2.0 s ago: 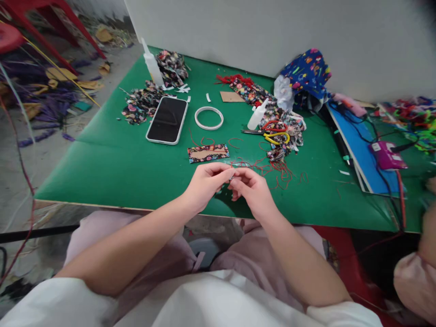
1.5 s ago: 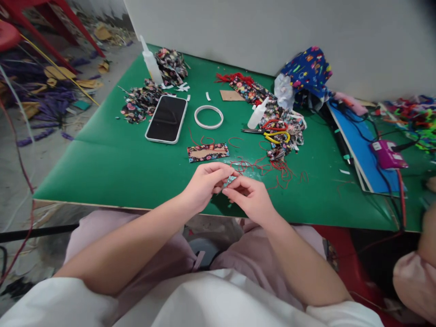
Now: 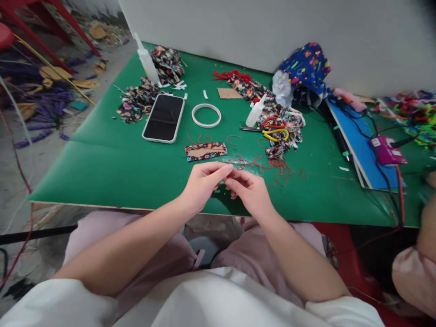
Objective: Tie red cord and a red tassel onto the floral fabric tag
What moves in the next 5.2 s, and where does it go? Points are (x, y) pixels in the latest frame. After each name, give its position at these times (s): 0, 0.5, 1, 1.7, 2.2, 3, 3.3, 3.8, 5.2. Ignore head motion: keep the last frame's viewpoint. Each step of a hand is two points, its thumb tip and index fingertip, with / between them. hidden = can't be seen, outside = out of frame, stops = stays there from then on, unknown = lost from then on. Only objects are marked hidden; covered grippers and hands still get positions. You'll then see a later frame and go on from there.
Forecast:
small red tassel with cord: (227, 178) (228, 177) (227, 180) (226, 172) (223, 172) (218, 172) (216, 177) (219, 171) (222, 174)
left hand: (234, 166)/(235, 174) (234, 168)/(236, 174) (233, 168)/(236, 175) (230, 162)/(230, 165) (225, 163)/(227, 168) (226, 155)/(224, 154) (230, 159)/(228, 158) (228, 154)/(228, 156) (232, 157)/(231, 162)
right hand: (224, 182)/(223, 178) (227, 177)/(227, 177) (224, 187)/(229, 194) (235, 176)/(232, 174) (229, 184)/(223, 183) (224, 184)/(219, 184) (220, 189)/(218, 190) (223, 185)/(218, 185) (225, 187)/(219, 188)

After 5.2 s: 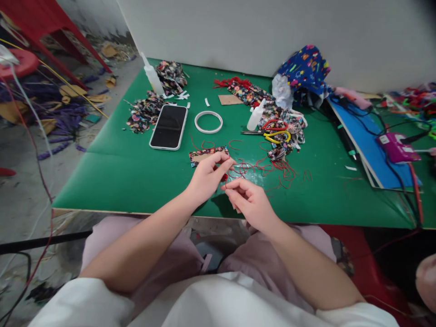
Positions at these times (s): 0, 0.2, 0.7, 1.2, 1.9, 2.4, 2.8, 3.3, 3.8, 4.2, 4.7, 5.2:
small red tassel with cord: (224, 178) (222, 180) (221, 182) (220, 184) (219, 187) (227, 186) (230, 188) (236, 177) (231, 169) (233, 173) (234, 173) (241, 179)
left hand: (233, 161)/(233, 166) (230, 159)/(231, 164) (230, 163)/(231, 167) (231, 163)/(231, 167) (231, 158)/(234, 164) (230, 175)/(241, 154) (234, 187)/(244, 160) (234, 178)/(239, 177) (229, 170)/(231, 170) (233, 172)/(236, 173) (234, 175)/(237, 172) (243, 179)/(245, 177)
right hand: (227, 190)/(222, 192) (225, 191)/(222, 193) (223, 196)/(219, 198) (222, 197)/(217, 200) (230, 189)/(226, 191) (238, 184)/(234, 177) (236, 186)/(231, 176) (242, 175)/(243, 181) (250, 170)/(249, 172) (236, 180)/(234, 170) (250, 170)/(247, 173) (249, 172)/(248, 176)

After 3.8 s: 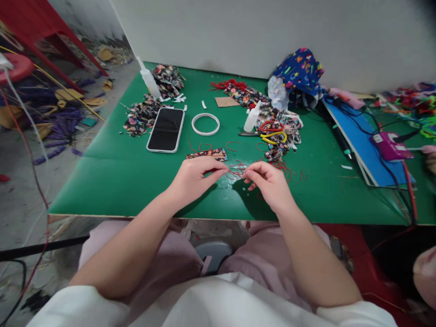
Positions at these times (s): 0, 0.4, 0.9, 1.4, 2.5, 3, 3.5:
small red tassel with cord: (228, 171) (230, 174) (232, 174) (238, 180) (247, 178) (255, 174) (252, 168)
left hand: (226, 171)/(228, 171) (230, 174)/(233, 175) (231, 176)/(234, 174) (240, 180)/(242, 178) (246, 186)/(253, 175) (246, 182)/(261, 177) (254, 174)/(253, 174)
right hand: (247, 171)/(246, 173) (234, 181)/(231, 171) (246, 171)/(245, 174) (246, 173)/(245, 177) (264, 168)/(260, 173) (287, 170)/(277, 180) (280, 150)/(273, 159)

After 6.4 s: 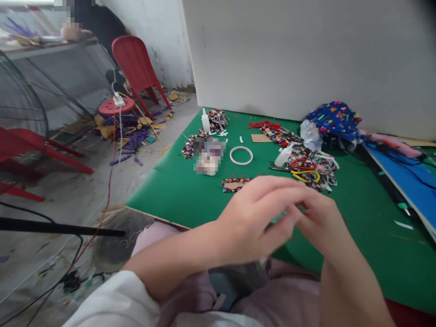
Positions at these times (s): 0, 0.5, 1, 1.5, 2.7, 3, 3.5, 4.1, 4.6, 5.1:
small red tassel with cord: (275, 196) (268, 188) (263, 183) (263, 186) (259, 186) (264, 187) (262, 187) (264, 185) stops
left hand: (281, 220)/(297, 198) (266, 194)/(272, 187) (262, 186)/(265, 185) (263, 182)/(262, 182) (255, 184)/(260, 180) (256, 185)/(262, 185) (255, 187)/(260, 186) (257, 189)/(263, 187) (256, 189)/(265, 184) (256, 189)/(261, 186)
right hand: (284, 195)/(279, 203) (272, 186)/(270, 191) (269, 187)/(265, 185) (267, 189)/(263, 190) (273, 184)/(270, 184) (275, 182)/(272, 184) (275, 183)/(271, 190) (263, 185)/(263, 190) (262, 187)/(259, 191) (264, 184)/(261, 187)

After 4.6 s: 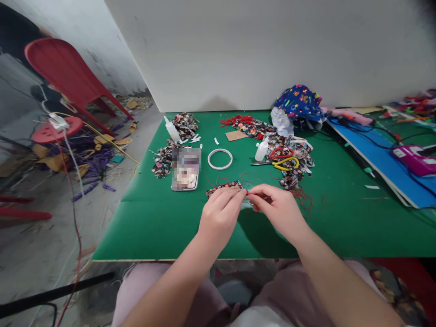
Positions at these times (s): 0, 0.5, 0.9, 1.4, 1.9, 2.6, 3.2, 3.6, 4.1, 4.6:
left hand: (242, 200)/(249, 193) (241, 199)/(246, 195) (243, 197)/(246, 196) (241, 198)/(245, 193) (241, 198)/(244, 198) (243, 200)/(244, 199) (241, 199)/(244, 195) (241, 199)/(244, 196) (239, 200)/(242, 205) (245, 197)/(244, 202)

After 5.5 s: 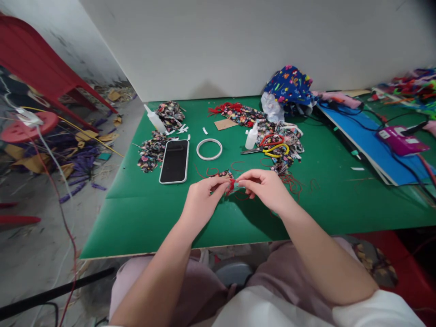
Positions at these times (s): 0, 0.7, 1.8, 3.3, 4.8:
small red tassel with cord: (231, 186) (239, 184) (239, 185) (237, 193) (245, 190)
left hand: (228, 184)/(231, 183) (223, 178)/(226, 173) (234, 186)/(235, 182) (247, 196)/(240, 165) (245, 194)/(242, 191)
right hand: (238, 183)/(237, 184) (243, 177)/(242, 182) (242, 175)/(241, 180) (238, 183)/(236, 185) (251, 173)/(249, 176)

